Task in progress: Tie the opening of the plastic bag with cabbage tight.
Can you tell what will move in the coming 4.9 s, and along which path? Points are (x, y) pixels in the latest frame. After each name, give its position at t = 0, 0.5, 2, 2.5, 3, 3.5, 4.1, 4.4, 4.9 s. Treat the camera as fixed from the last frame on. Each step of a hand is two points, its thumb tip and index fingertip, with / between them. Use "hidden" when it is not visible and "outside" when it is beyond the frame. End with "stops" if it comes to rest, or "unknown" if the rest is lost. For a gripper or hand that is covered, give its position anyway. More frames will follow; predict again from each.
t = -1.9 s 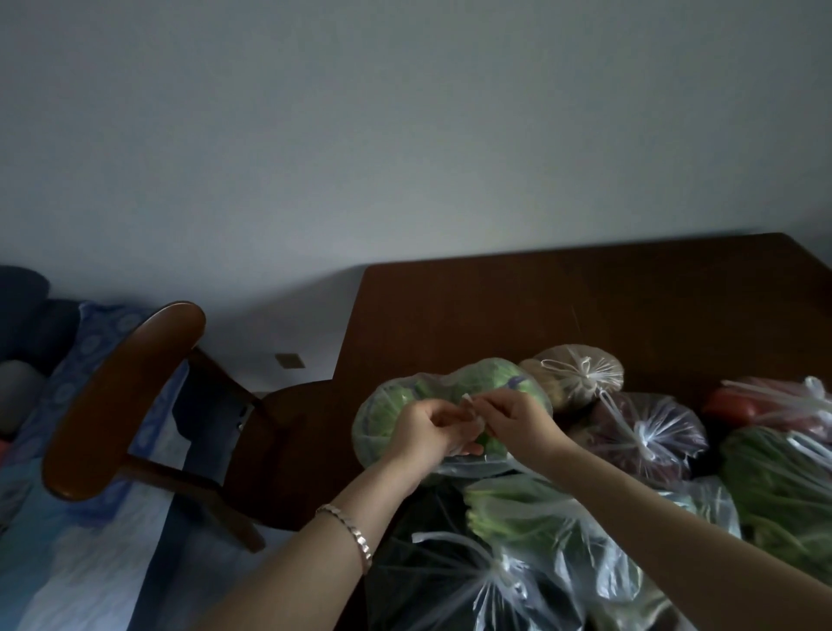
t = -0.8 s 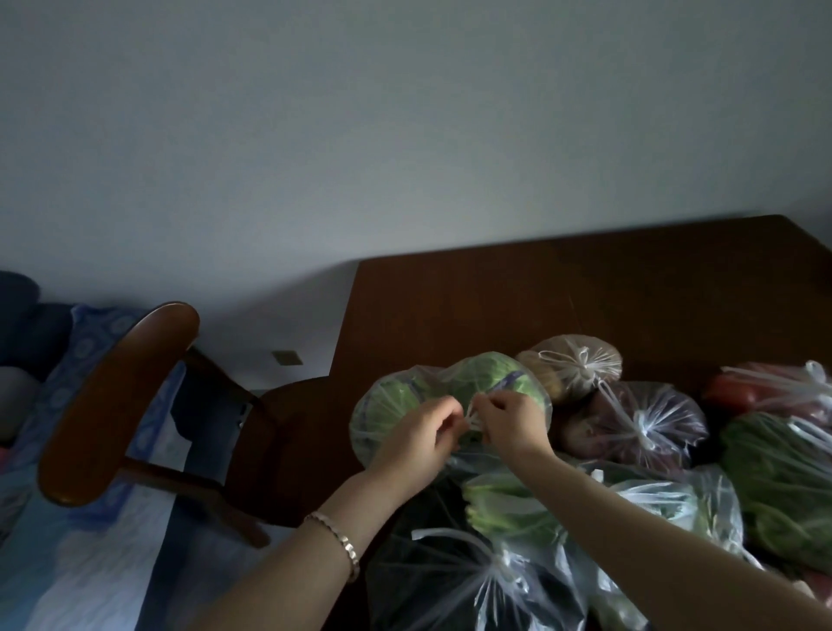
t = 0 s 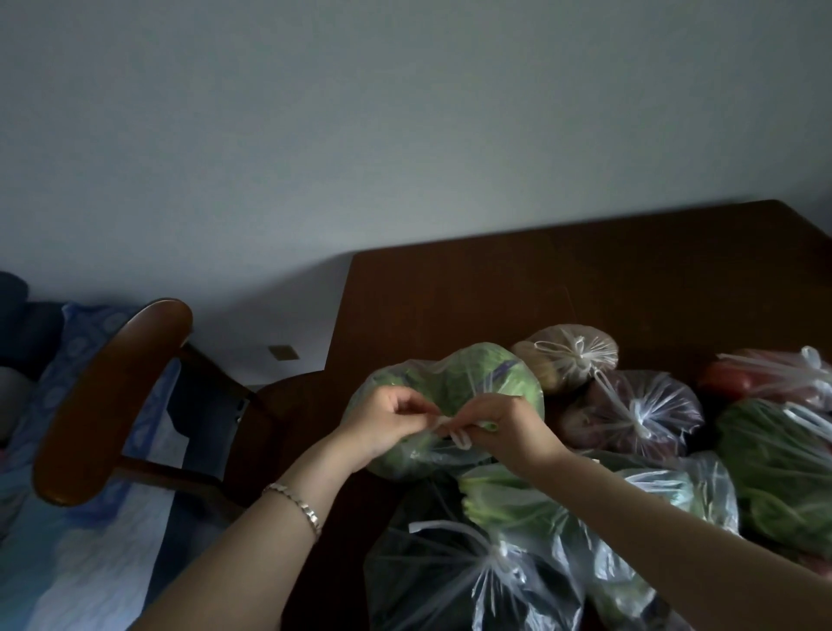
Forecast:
clear bag of cabbages: (446, 406) (444, 396) (433, 386) (433, 388) (429, 384) (430, 384) (433, 389) stops
left hand: (441, 418)/(444, 413) (410, 344)/(407, 347) (374, 318)/(377, 335) (432, 330)/(438, 326) (420, 350)/(422, 344) (431, 347)/(429, 345) (436, 351)/(429, 357) (442, 351)/(437, 357) (427, 357)/(426, 358)
right hand: (456, 434)/(443, 428) (445, 395)/(451, 404) (434, 328)/(424, 315) (420, 360)/(419, 364) (415, 346)/(416, 350) (427, 340)/(429, 352) (424, 351)/(435, 326) (434, 352)/(424, 351) (423, 355)/(424, 352)

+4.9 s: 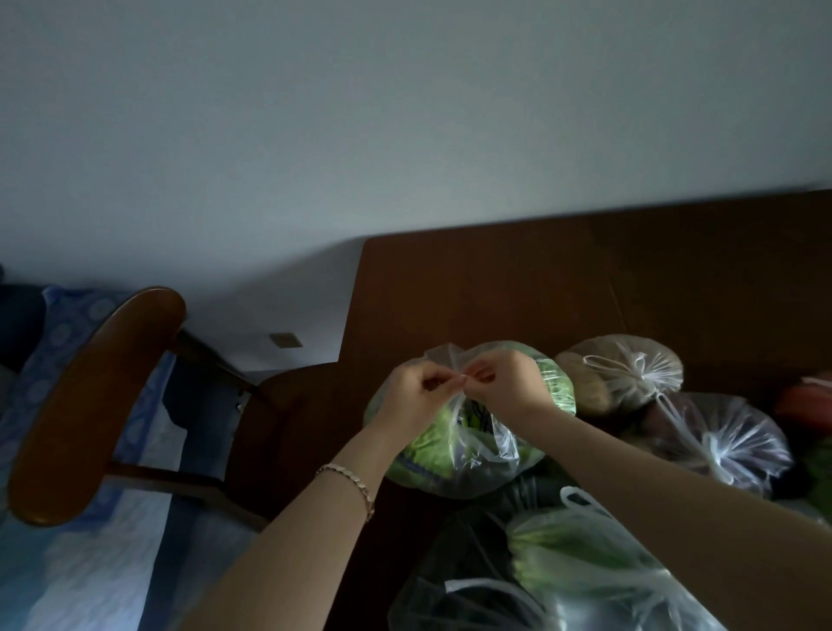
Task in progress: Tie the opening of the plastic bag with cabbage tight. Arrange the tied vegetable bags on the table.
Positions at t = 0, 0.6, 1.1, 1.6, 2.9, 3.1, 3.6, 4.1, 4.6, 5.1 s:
clear bag of cabbages: (468, 422) (470, 427) (472, 426) (472, 428) (458, 384) (429, 340) (400, 280) (391, 272) (381, 277) (381, 277)
small bag of potatoes: (619, 373) (619, 373) (619, 373) (619, 373) (590, 368) (587, 356) (466, 260) (454, 252) stops
slim bag of bok choy: (591, 563) (591, 563) (591, 563) (591, 563) (591, 563) (591, 563) (591, 563) (591, 563) (591, 563) (620, 541)
left hand: (464, 380)/(460, 380) (460, 391)/(463, 395) (473, 395)/(470, 394) (475, 405)/(472, 405) (434, 327)/(432, 342) (416, 284)/(406, 301) (377, 220)/(379, 232) (388, 251)/(359, 231) (586, 478)/(548, 477) (620, 588)/(530, 528)
right hand: (460, 379)/(460, 374) (468, 395)/(475, 385) (482, 415)/(463, 405) (509, 442)/(500, 424) (598, 354)/(598, 347) (568, 324)/(571, 333) (461, 229)/(466, 243) (467, 275)/(462, 267) (609, 429)/(600, 431) (684, 560)/(662, 533)

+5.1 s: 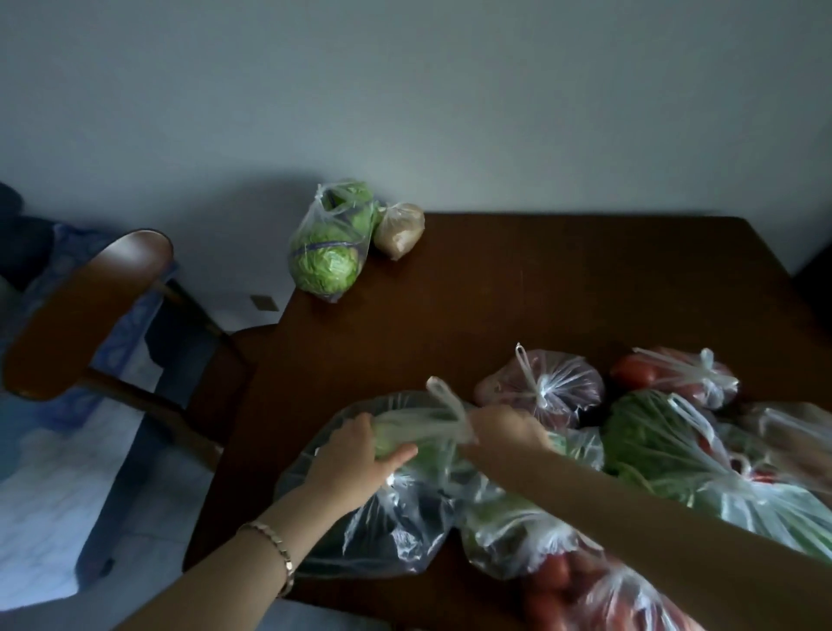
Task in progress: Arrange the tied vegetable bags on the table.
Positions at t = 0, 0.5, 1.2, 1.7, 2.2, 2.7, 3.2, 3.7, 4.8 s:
large bag of dark vegetables: (370, 501) (389, 482) (315, 412) (314, 406) (301, 404) (268, 369) stops
slim bag of bok choy: (458, 442) (520, 387) (427, 338) (381, 307) (367, 292) stops
bag of red onions: (539, 388) (539, 388) (539, 388) (539, 388) (539, 388) (545, 388) (545, 396) (481, 292) (445, 236)
small bag of red vegetables: (676, 375) (676, 375) (676, 375) (676, 375) (676, 375) (666, 383) (652, 379) (556, 289) (498, 229)
left hand: (420, 443)/(380, 413) (380, 448)/(378, 425) (274, 347)/(264, 351) (276, 336)/(277, 338) (317, 338)/(310, 310) (534, 385)/(534, 370) (554, 386)/(549, 387) (486, 262)/(485, 261) (479, 270)/(479, 270)
right hand: (469, 431)/(469, 421) (513, 346)/(511, 366) (407, 278)/(404, 295) (367, 294)/(408, 296) (388, 338)/(394, 340) (647, 376)/(649, 353) (675, 356)/(673, 344) (561, 251)/(564, 259) (514, 264)/(508, 266)

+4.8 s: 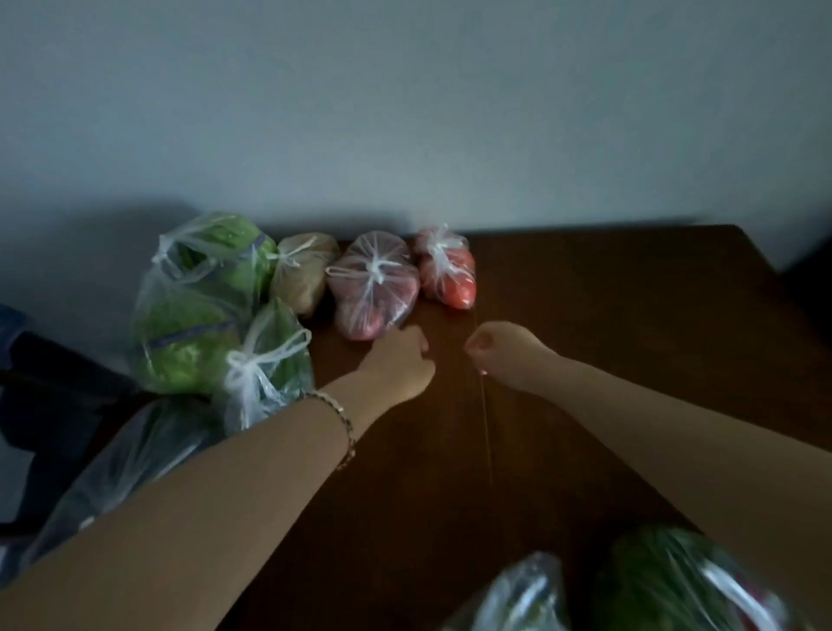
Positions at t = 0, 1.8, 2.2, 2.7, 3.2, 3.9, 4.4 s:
bag of pale green gourds: (514, 599) outside (365, 582) (348, 420) (316, 398) stops
bag of large tomatoes: hidden outside (513, 593) (439, 398) (429, 387) stops
large bag of leafy greens: (689, 585) (689, 585) (689, 585) (689, 585) (689, 585) (637, 608) (510, 582)
bag of orange-brown root vegetables: outside outside outside outside outside (826, 585) (757, 630)
left hand: (421, 359)/(421, 352) outside (355, 524)/(338, 551) (331, 341)/(315, 352) (416, 445)/(416, 379) outside outside
right hand: (470, 349)/(462, 347) outside (528, 591)/(515, 556) (429, 348)/(428, 339) (465, 467)/(459, 427) outside outside

